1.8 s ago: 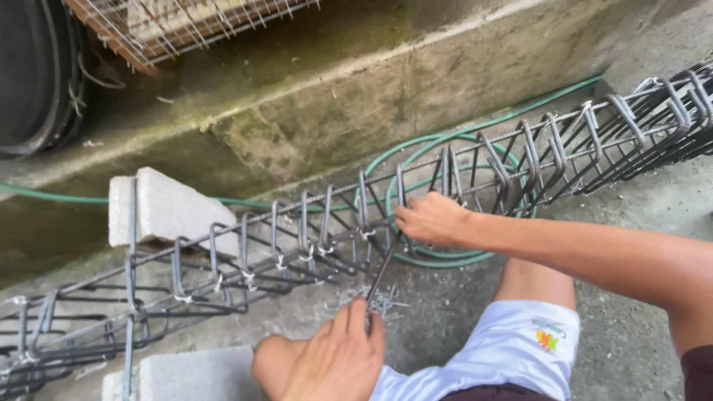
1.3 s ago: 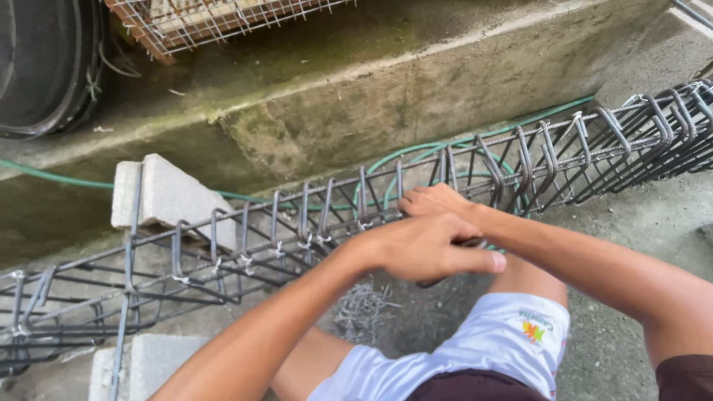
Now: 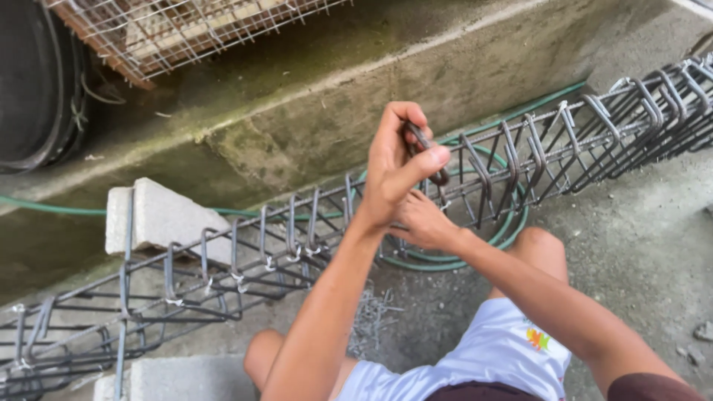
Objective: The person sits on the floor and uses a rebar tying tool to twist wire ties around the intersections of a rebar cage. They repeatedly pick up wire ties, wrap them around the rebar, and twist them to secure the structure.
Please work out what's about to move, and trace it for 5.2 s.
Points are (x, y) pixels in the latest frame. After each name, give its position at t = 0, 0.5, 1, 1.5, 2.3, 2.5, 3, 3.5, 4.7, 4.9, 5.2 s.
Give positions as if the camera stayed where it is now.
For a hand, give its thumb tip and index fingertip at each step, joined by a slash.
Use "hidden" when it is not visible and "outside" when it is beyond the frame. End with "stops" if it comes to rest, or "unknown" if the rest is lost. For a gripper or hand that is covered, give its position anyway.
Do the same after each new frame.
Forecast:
metal rebar tying hook with loop handle: (430, 159) (387, 158) (367, 229) (377, 252) (384, 288) (385, 283) (396, 279) (434, 272) (411, 261) (395, 246) (382, 241)
left hand: (445, 154)/(423, 116) (421, 173)/(389, 141) (388, 242)/(368, 206) (372, 281)/(384, 259) (427, 368)/(404, 361) (421, 349)/(398, 360) (420, 342)/(414, 340) (473, 364)/(473, 330) (449, 303)/(387, 293) (414, 257)/(353, 294) (386, 255)/(339, 277)
right hand: (384, 231)/(383, 210) (372, 235)/(378, 208) (373, 235)/(376, 212) (380, 245)/(372, 212) (371, 237)/(371, 214) (371, 236)/(373, 214) (370, 225)/(378, 216) (372, 221)/(377, 213) (371, 236)/(379, 214) (372, 233)/(378, 214) (375, 225)/(371, 215)

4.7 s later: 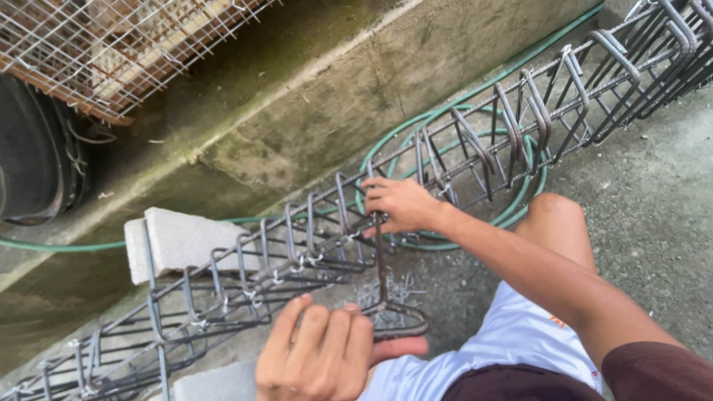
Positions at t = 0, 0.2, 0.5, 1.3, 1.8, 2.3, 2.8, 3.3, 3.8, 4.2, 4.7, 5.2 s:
metal rebar tying hook with loop handle: (382, 284) (362, 272) (348, 267) (337, 240) (330, 221) (372, 220) (340, 219) (308, 228) (313, 234) (308, 236) (331, 295) (351, 311)
silver wire tie: (378, 217) hidden hidden hidden (365, 229) (370, 223) (375, 218) (373, 221) (365, 234) (356, 243) (367, 238) (368, 247)
left hand: (425, 327)/(358, 323) (382, 283)/(322, 329) (352, 283)/(306, 312) (387, 244)/(401, 263) (328, 263)/(304, 146) (399, 272)/(370, 189) (371, 240)/(312, 198) (317, 235)/(264, 211) (325, 235)/(265, 218) (339, 234)/(262, 235) (336, 320)/(284, 340) (364, 365)/(337, 323)
right hand: (368, 237)/(374, 213) (369, 234)/(373, 213) (372, 224)/(366, 214) (382, 225)/(360, 212) (380, 228)/(359, 207) (378, 227)/(359, 192) (380, 229)/(399, 210) (378, 209)/(395, 215) (343, 180)/(380, 207) (363, 192)/(379, 208) stops

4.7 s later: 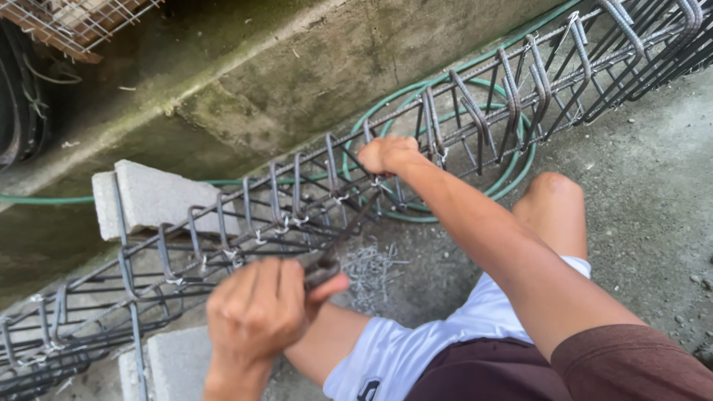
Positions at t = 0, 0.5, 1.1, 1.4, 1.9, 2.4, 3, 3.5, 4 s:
metal rebar tying hook with loop handle: (338, 243) (357, 261) (363, 255) (353, 239) (324, 218) (327, 258) (333, 243) (325, 240) (332, 263)
left hand: (343, 268)/(287, 287) (369, 314)/(343, 272) (387, 304)/(361, 296) (368, 268)/(336, 265) (311, 233)/(290, 248) (308, 301)/(308, 301) (335, 283)/(320, 284) (321, 289)/(310, 279) (329, 311)/(323, 312)

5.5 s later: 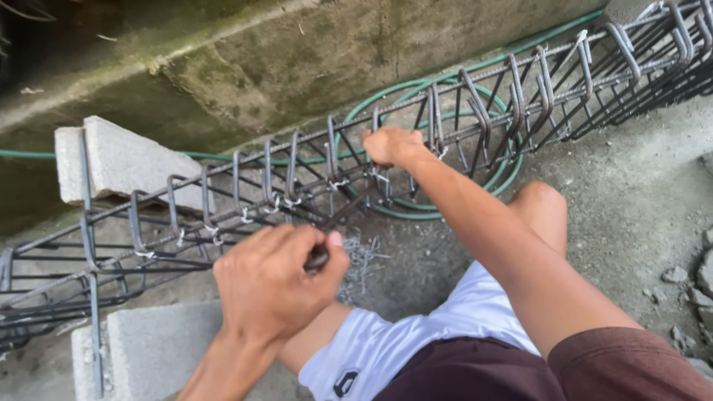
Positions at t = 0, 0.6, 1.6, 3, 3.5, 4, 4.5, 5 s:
metal rebar tying hook with loop handle: (339, 218) (327, 251) (358, 255) (364, 261) (368, 250) (409, 226) (405, 227) (316, 192)
silver wire tie: (377, 176) (377, 173) (377, 169) (381, 162) (391, 158) (408, 147) (415, 143) (393, 151)
left hand: (322, 232)/(311, 248) (298, 293)/(305, 292) (317, 312)/(334, 320) (360, 359)/(344, 310) (363, 346)/(357, 294) (419, 325)/(421, 267) (441, 289)/(392, 269) (275, 231)/(248, 237)

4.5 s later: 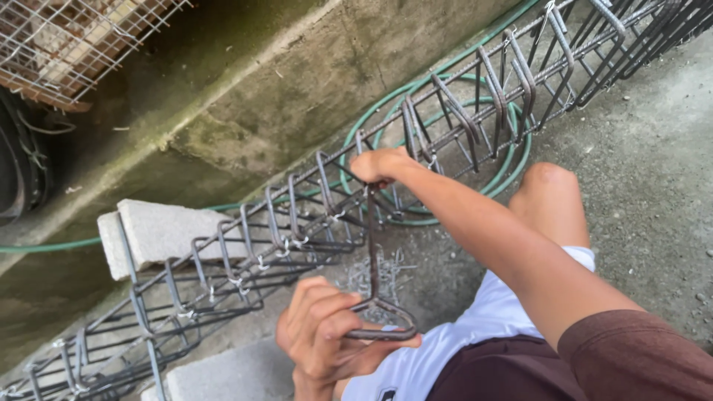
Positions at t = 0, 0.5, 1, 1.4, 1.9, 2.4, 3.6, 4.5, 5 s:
metal rebar tying hook with loop handle: (373, 273) (293, 247) (296, 242) (296, 246) (307, 246) (309, 260) (337, 282) (306, 269) (304, 274)
silver wire tie: (369, 189) (362, 191) (360, 187) (363, 191) (367, 192) (367, 189) (360, 199) (355, 196) (351, 200)
left hand: (419, 329)/(362, 320) (255, 296)/(237, 301) (258, 282)/(242, 274) (243, 281)/(250, 292) (241, 282)/(260, 276) (248, 314)/(266, 324) (308, 332)/(321, 316) (289, 310)/(283, 299) (287, 312)/(279, 301)

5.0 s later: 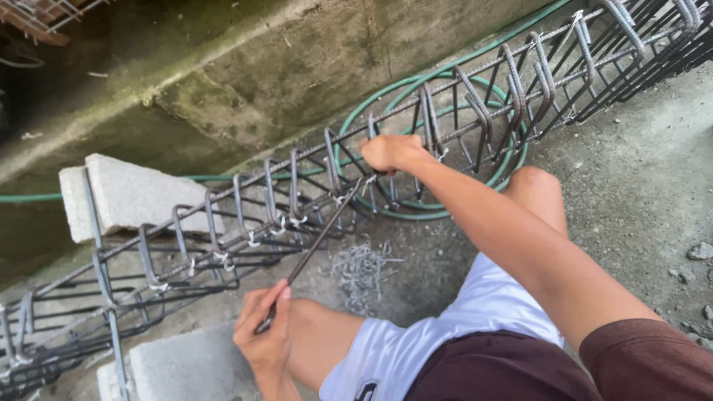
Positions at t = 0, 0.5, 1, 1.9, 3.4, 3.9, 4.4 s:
metal rebar tying hook with loop handle: (310, 254) (327, 257) (230, 251) (180, 289) hidden hidden hidden
silver wire tie: hidden hidden hidden hidden (326, 247) (262, 297) (314, 230)
left hand: (288, 293)/(281, 281) (303, 294)/(299, 284) (236, 338)/(236, 304) (278, 324)/(273, 297) (310, 370)/(315, 367) unknown
right hand: (365, 142)/(386, 173) (366, 141)/(387, 171) (350, 166)/(392, 170) (360, 189)/(388, 175) (334, 260)/(330, 261) (278, 292)/(268, 284) (328, 230)/(328, 225)

